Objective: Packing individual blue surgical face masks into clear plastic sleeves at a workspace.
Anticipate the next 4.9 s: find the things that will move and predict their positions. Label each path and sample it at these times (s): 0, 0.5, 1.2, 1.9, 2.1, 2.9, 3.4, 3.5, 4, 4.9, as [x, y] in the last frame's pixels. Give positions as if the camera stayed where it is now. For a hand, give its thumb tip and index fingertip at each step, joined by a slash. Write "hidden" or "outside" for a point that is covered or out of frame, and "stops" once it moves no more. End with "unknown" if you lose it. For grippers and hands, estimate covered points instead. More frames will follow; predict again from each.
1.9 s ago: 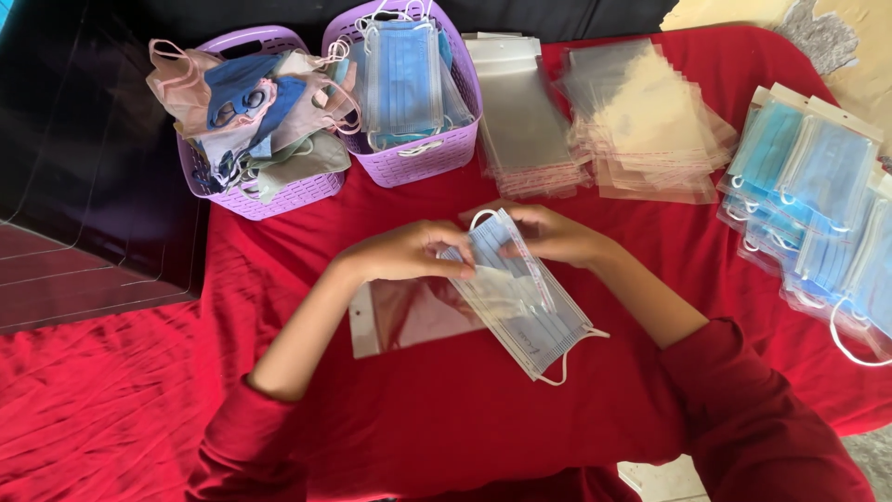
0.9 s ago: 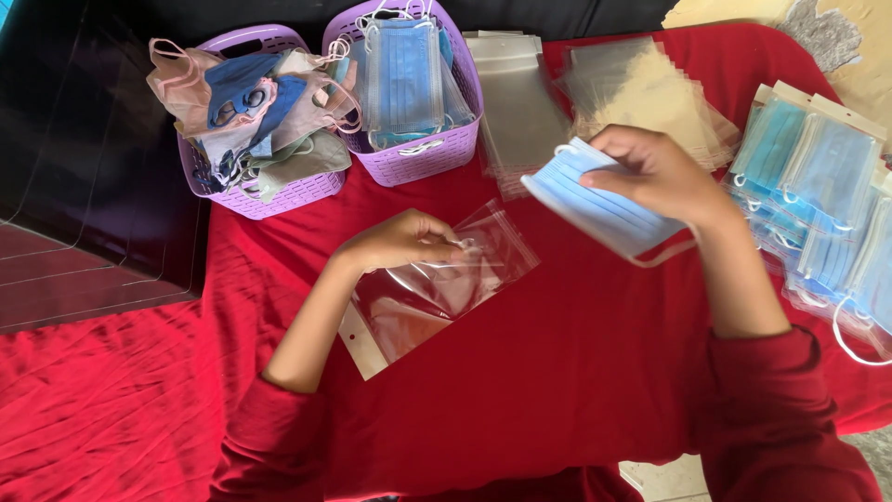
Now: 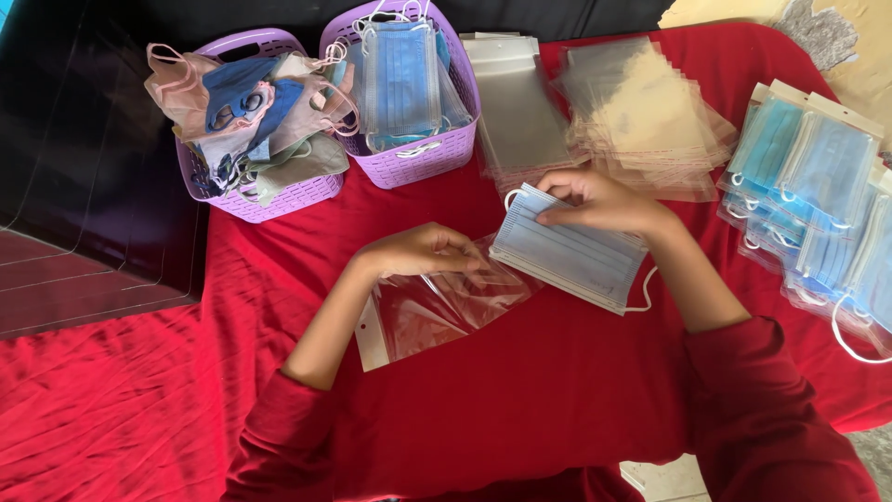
blue surgical mask: [569, 251] [572, 255] [557, 255] [559, 265] [562, 272] [545, 275] [527, 263] [519, 266] [500, 211] [501, 216]
clear plastic sleeve with white header: [439, 303] [433, 300] [432, 303] [422, 303] [422, 304] [423, 314] [427, 304] [427, 304] [426, 282] [437, 281]
left hand: [480, 266]/[489, 269] [478, 262]/[489, 262] [471, 250]/[488, 239] [480, 249]/[499, 246] [475, 247]/[494, 250] [469, 273]/[479, 267] [476, 270]/[481, 254] [472, 266]/[476, 256] [467, 235]/[467, 228] [470, 234]/[469, 226]
right hand: [537, 224]/[526, 209] [537, 232]/[524, 221] [527, 231]/[515, 219] [513, 243]/[510, 222] [516, 256]/[515, 229] [491, 268]/[493, 235] [519, 241]/[497, 180] [504, 242]/[485, 186] [546, 175]/[556, 141] [537, 190]/[542, 165]

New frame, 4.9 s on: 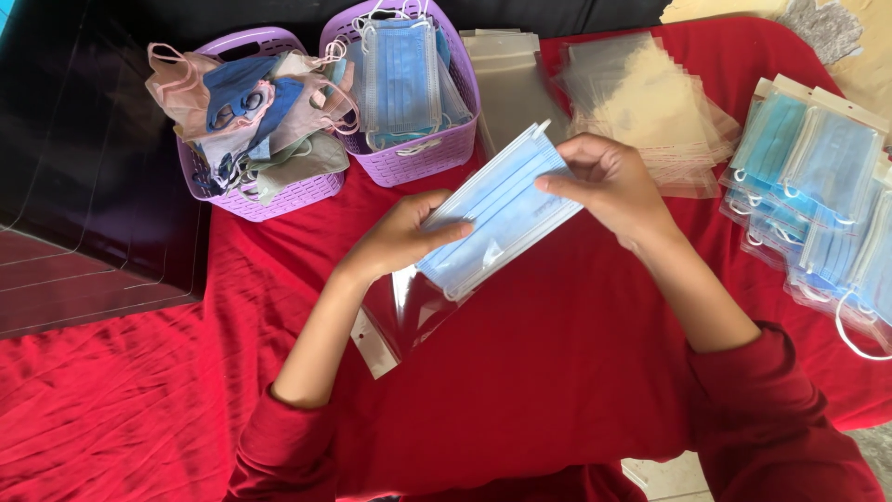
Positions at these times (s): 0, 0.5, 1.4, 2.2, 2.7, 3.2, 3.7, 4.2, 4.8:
blue surgical mask: [499, 213] [482, 244] [461, 267] [473, 278] [686, 102] [870, 202] [868, 193] stops
clear plastic sleeve with white header: [435, 279] [439, 286] [454, 277] [464, 280] [669, 90] [874, 196] [867, 186] stops
left hand: [470, 231]/[469, 224] [480, 243]/[488, 218] [476, 205]/[456, 153] [498, 245]/[480, 193] [527, 278]/[543, 243] [518, 265]/[530, 227] [518, 260]/[524, 219] [408, 94]/[395, 62] [377, 83]/[370, 78]
right hand: [536, 187]/[541, 162] [521, 219]/[517, 199] [510, 209]/[505, 200] [492, 244]/[488, 217] [734, 115]/[739, 111] [865, 224]/outside [515, 251]/[507, 213] [489, 272]/[474, 231] [491, 270]/[477, 225]

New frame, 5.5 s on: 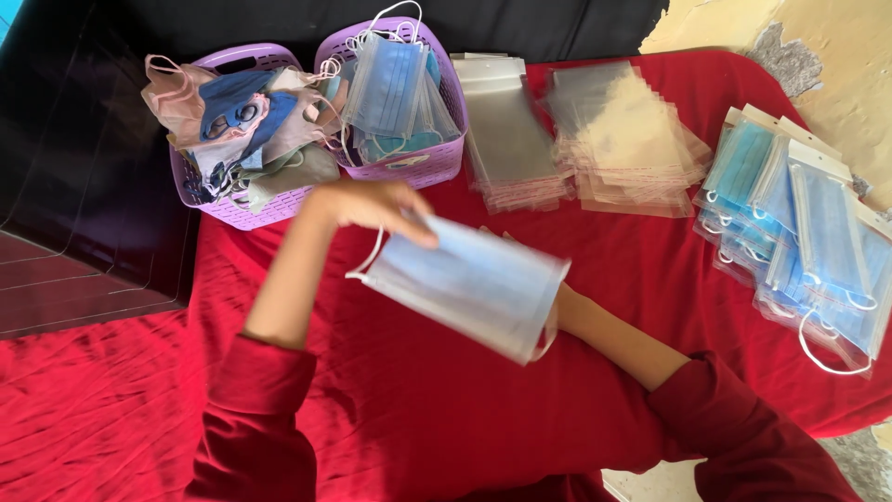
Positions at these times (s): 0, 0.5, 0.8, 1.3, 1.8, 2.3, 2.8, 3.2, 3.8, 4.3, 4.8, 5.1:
blue surgical mask: [467, 286] [454, 299] [457, 317] stops
clear plastic sleeve with white header: [507, 132] [507, 132] [503, 127] [503, 139] [498, 268] [477, 260] [437, 258] [437, 240] [409, 260] [412, 320] [370, 320] [363, 313]
clear plastic sleeve with white header: hidden hidden hidden hidden hidden [552, 245] [525, 177] [508, 134] stops
left hand: [435, 245]/[439, 238] [480, 288]/[468, 243] [483, 309]/[494, 264] [481, 301]/[495, 261] [483, 279]/[485, 272] [468, 267]/[464, 266] [438, 239]/[438, 228] [434, 238]/[436, 223] [467, 300]/[469, 253] [392, 291]/[403, 277] [412, 296]/[408, 278] [392, 284]/[402, 273]
right hand: [480, 288]/[467, 253] [512, 229]/[498, 206] [515, 199]/[510, 195] [529, 201]/[528, 207] [526, 264]/[516, 261] [564, 172]/[542, 171] unknown

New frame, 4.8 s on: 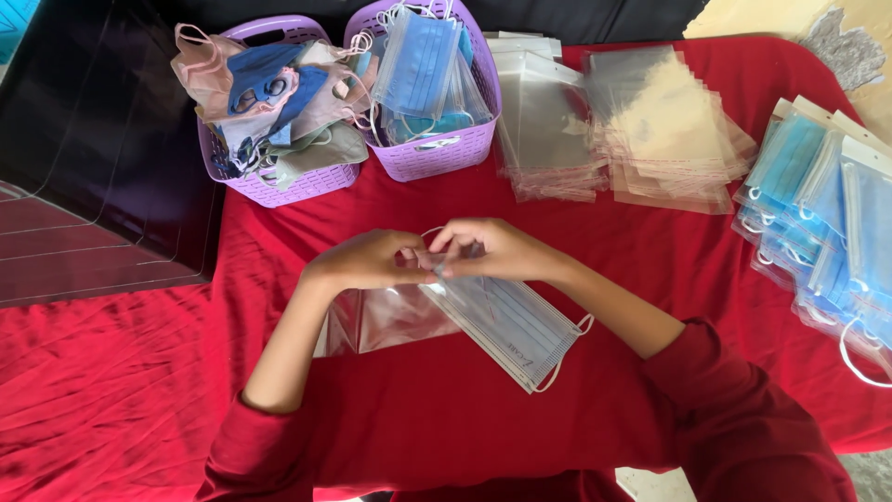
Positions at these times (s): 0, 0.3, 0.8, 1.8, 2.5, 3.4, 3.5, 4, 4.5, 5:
blue surgical mask: [499, 317] [499, 317] [505, 315] [597, 237] [552, 264] [536, 281] [533, 274] [506, 251] [491, 193] [502, 202]
clear plastic sleeve with white header: [397, 304] [390, 296] [396, 298] [414, 292] [413, 302] [401, 309] [403, 306] [393, 297] [408, 275] [412, 280]
left hand: [438, 282]/[433, 264] [418, 269]/[428, 258] [432, 280]/[435, 274] [448, 266]/[452, 256] [462, 270]/[466, 262] [462, 268]/[467, 260] [462, 258]/[466, 255] [447, 246]/[451, 236] [436, 217]/[442, 206] [442, 226]/[444, 209]
right hand: [442, 270]/[433, 251] [480, 235]/[481, 231] [474, 264]/[474, 251] [571, 195]/[563, 179] [505, 233]/[498, 218] [476, 268]/[471, 255] [480, 261]/[470, 240] [527, 186]/[506, 162] [542, 157]/[558, 121] [530, 182]/[526, 158]

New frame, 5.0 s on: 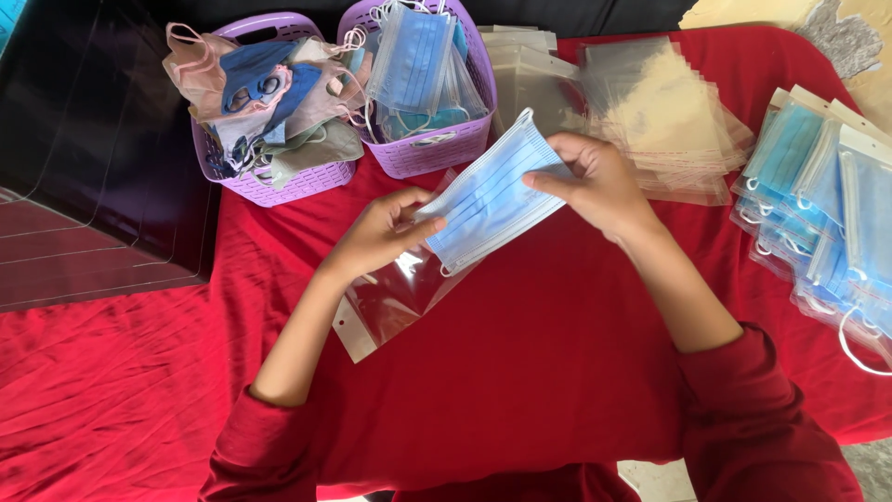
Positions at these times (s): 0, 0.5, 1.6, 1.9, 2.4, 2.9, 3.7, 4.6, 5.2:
blue surgical mask: [493, 198] [468, 223] [434, 262] [419, 271] [431, 307] [427, 315] [678, 88] [780, 139] [780, 139]
clear plastic sleeve with white header: [408, 279] [416, 278] [418, 276] [405, 281] [419, 313] [420, 321] [671, 74] [780, 133] [780, 133]
left hand: [438, 224]/[440, 207] [437, 228]/[441, 217] [453, 219]/[446, 186] [453, 216]/[449, 182] [453, 238]/[448, 201] [451, 277]/[431, 234] [481, 328]/[490, 293] [479, 305]/[482, 271] [380, 94]/[382, 72]
right hand: [525, 178]/[520, 154] [498, 199]/[495, 182] [480, 217]/[478, 202] [471, 232]/[468, 219] [464, 237]/[450, 215] [454, 275]/[440, 234] [718, 126]/[731, 120] [498, 282]/[482, 239] [494, 288]/[475, 243]

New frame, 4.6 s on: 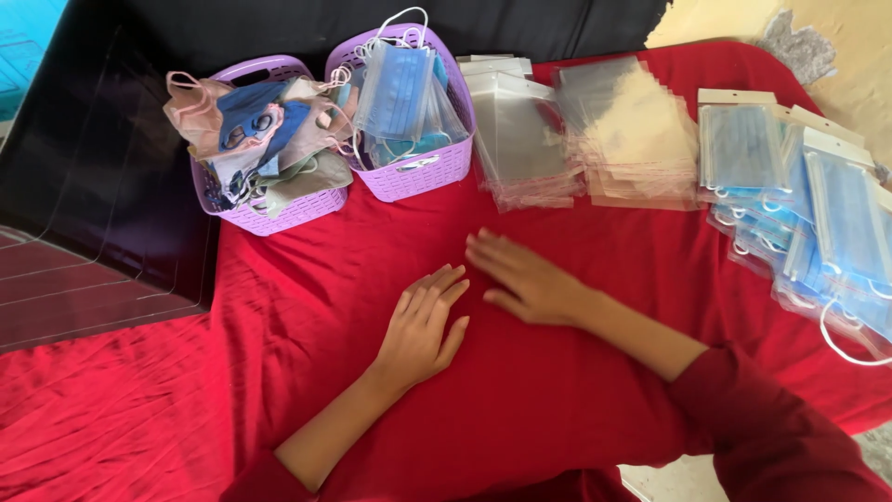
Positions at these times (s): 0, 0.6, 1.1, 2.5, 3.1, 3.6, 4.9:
clear plastic sleeve with white header: [521, 139] [521, 139] [521, 139] [521, 163] [484, 262] [419, 369] [410, 317]
blue surgical mask: [394, 91] [394, 91] [402, 93] [453, 343] [453, 343] [453, 343] [539, 274]
left hand: [468, 315]/[468, 283] [366, 122]/[367, 103] [373, 132]/[362, 89] [516, 205]/[514, 161] [479, 268]/[478, 258] [456, 311]/[469, 314] [451, 261]/[456, 254]
right hand: [486, 293]/[469, 253] [483, 299]/[463, 257] [482, 297]/[462, 256] [556, 205]/[556, 199] [521, 259]/[522, 262] [482, 289]/[480, 274] [505, 226]/[502, 216]

